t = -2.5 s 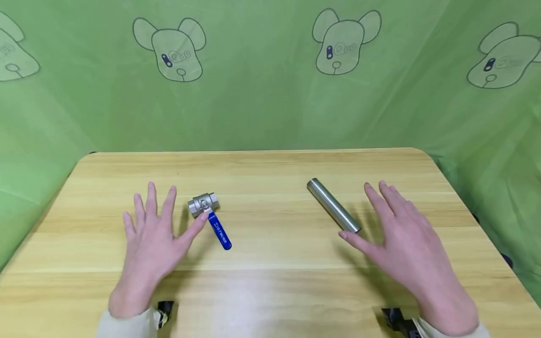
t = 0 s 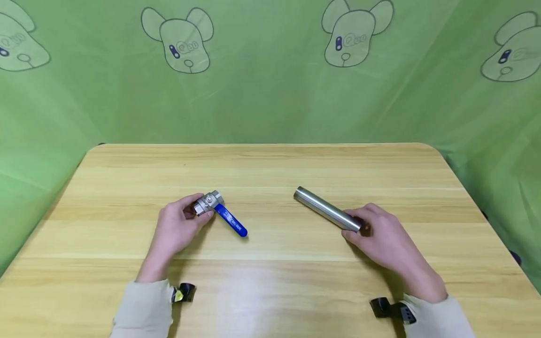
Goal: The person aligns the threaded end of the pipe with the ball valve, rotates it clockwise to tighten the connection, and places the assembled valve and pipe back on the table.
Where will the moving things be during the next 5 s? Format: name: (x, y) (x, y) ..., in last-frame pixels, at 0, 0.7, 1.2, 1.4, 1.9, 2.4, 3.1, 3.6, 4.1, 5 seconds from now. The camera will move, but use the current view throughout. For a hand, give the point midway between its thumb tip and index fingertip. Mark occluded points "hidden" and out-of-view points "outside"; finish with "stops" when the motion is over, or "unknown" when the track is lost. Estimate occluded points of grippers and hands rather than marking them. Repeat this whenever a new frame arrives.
ball valve with blue handle: (209, 204) (226, 205) (238, 209) (245, 214) (248, 219) (245, 215) (241, 212) (241, 211) stops
threaded steel pipe: (327, 209) (317, 207) (306, 208) (304, 210) (307, 211) (302, 212) (300, 210) (300, 210) (299, 205) (301, 211)
left hand: (222, 204) (232, 204) (247, 210) (254, 214) (259, 217) (256, 212) (252, 210) (252, 209) (249, 205) (251, 204)
right hand: (354, 222) (352, 208) (348, 206) (346, 206) (348, 202) (343, 202) (338, 205) (341, 206) (342, 200) (342, 205)

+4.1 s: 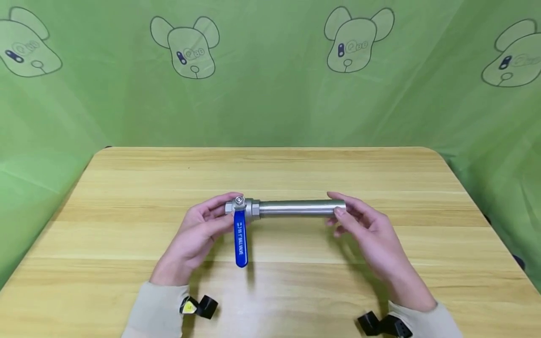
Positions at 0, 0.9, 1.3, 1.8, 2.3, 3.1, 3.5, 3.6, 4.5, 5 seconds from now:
right hand: (344, 202) (344, 207) (344, 211) (346, 210) (346, 208) (339, 213) stops

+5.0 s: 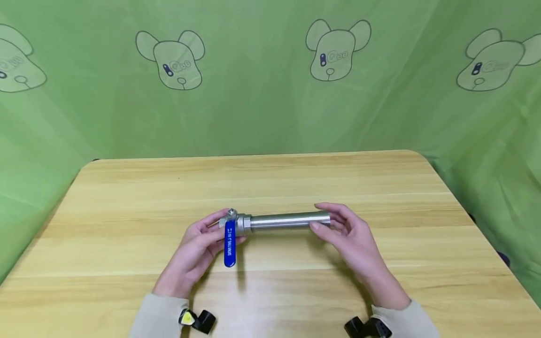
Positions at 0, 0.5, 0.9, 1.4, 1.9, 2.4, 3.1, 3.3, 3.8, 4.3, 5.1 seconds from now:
right hand: (327, 216) (328, 221) (329, 222) (330, 218) (337, 221) (335, 218) (331, 220) (329, 221) (329, 221) (330, 220) (332, 213)

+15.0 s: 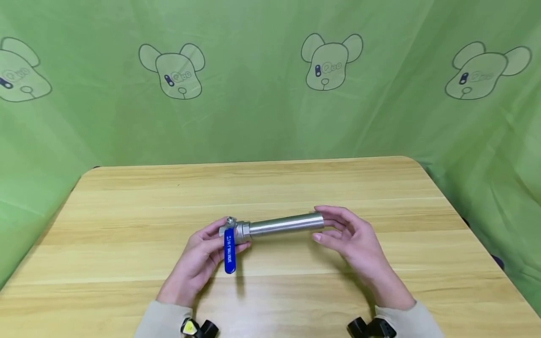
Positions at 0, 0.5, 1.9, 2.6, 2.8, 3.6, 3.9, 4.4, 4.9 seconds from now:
left hand: (247, 227) (248, 229) (247, 228) (245, 230) (245, 229) (248, 230) (250, 232) (255, 235) (250, 232)

